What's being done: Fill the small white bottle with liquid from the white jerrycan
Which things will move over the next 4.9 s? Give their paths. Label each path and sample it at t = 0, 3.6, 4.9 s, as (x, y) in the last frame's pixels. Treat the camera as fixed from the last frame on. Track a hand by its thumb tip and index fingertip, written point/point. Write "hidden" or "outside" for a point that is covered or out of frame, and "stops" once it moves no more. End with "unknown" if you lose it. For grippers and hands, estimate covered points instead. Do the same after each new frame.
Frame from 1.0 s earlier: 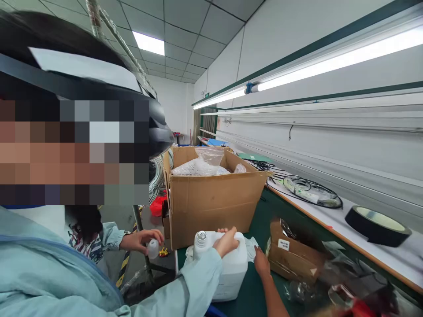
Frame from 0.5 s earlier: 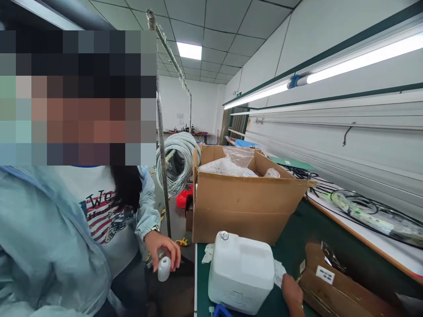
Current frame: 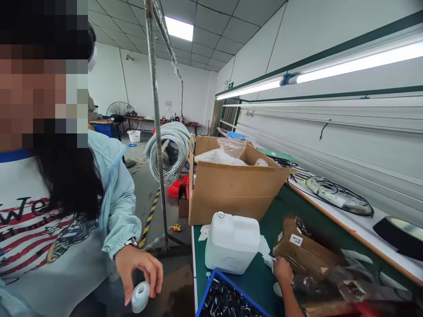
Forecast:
small white bottle: (140, 297) (158, 278) outside
white wiping tissue: (266, 253) (286, 248) outside
left hand: (164, 278)/(156, 295) (164, 289)/(165, 269) outside
right hand: (273, 257)/(275, 259) (284, 256)/(285, 242) outside

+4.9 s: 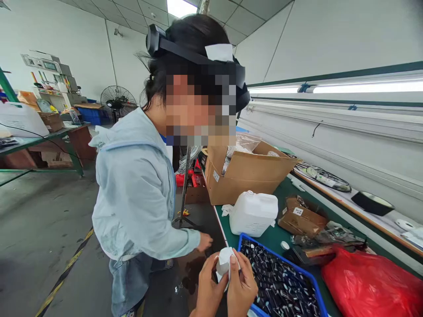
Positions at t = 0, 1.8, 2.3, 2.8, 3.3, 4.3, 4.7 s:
small white bottle: (223, 269) (211, 218) (219, 213) (221, 210) (225, 207) stops
white wiping tissue: (226, 257) (272, 238) stops
left hand: (227, 270)/(223, 255) (215, 220)/(210, 215) (222, 214)/(219, 210) (222, 213)/(220, 206) (227, 210)/(226, 202) stops
right hand: (232, 260)/(231, 252) (281, 216)/(283, 215) (263, 196)/(264, 199) (261, 194)/(263, 194) unknown

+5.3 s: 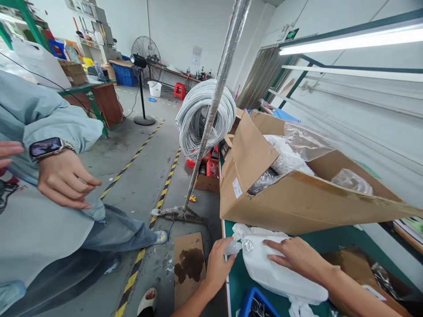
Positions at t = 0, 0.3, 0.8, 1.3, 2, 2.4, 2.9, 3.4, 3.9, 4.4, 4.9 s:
small white bottle: (233, 247) (232, 247) (228, 246) (225, 245) (222, 246) (221, 245) (218, 245) (216, 245) (214, 245) stops
white jerrycan: (279, 268) (277, 267) (274, 264) (270, 262) (267, 263) (266, 262) (264, 262) (262, 261) stops
left hand: (233, 255)/(234, 239) (232, 254)/(234, 239) (228, 251)/(230, 238) (225, 250)/(227, 237) (223, 251)/(225, 238) (221, 250)/(223, 238) (218, 250)/(221, 237) (216, 250)/(219, 238) (213, 251)/(217, 237) stops
right hand: (272, 255)/(265, 244) (269, 254)/(262, 242) (264, 252)/(259, 241) (260, 251)/(255, 240) (256, 251)/(253, 241) (255, 250)/(251, 240) (252, 250)/(248, 240) (248, 249)/(246, 240) (246, 249)/(243, 241) stops

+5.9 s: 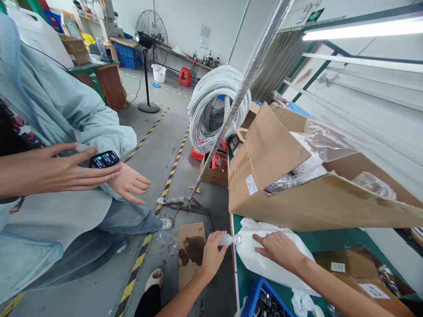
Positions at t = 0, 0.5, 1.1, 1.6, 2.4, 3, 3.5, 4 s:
small white bottle: (225, 240) (225, 240) (225, 240) (225, 240) (226, 240) (226, 240) (232, 243) (242, 245)
white jerrycan: (275, 257) (274, 257) (274, 256) (275, 256) (275, 255) (275, 255) (279, 259) (305, 267)
left hand: (225, 244)/(228, 233) (224, 244)/(228, 233) (224, 244)/(227, 233) (224, 245)/(227, 233) (224, 245)/(228, 233) (225, 245)/(228, 233) (233, 247)/(235, 236) (245, 251)/(244, 236)
right hand: (259, 246)/(257, 238) (258, 246)/(257, 238) (257, 245)/(255, 238) (258, 246)/(256, 238) (259, 246)/(257, 238) (258, 245)/(256, 238) (268, 249)/(264, 239) (302, 258)/(294, 245)

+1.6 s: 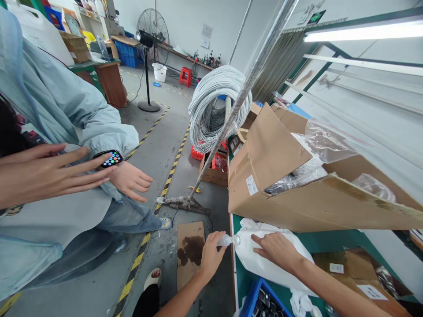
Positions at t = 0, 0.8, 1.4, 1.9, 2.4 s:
small white bottle: (225, 240) (225, 240) (225, 240) (231, 243) (242, 246)
white jerrycan: (274, 257) (275, 256) (275, 256) (278, 260) (304, 268)
left hand: (223, 246)/(227, 233) (223, 246)/(228, 233) (224, 245)/(228, 233) (232, 247)/(235, 236) (244, 251)/(244, 237)
right hand: (258, 247)/(256, 239) (258, 247)/(257, 238) (258, 246)/(256, 238) (267, 250)/(264, 240) (302, 260)/(294, 247)

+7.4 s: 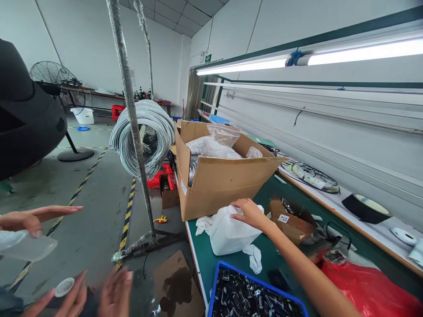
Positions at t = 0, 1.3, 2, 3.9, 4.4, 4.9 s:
left hand: (126, 274)/(114, 278) (232, 230)/(219, 197) (231, 229)/(221, 197) outside outside outside
right hand: (232, 216)/(231, 207) (227, 211)/(233, 205) (226, 211)/(233, 208) outside outside outside

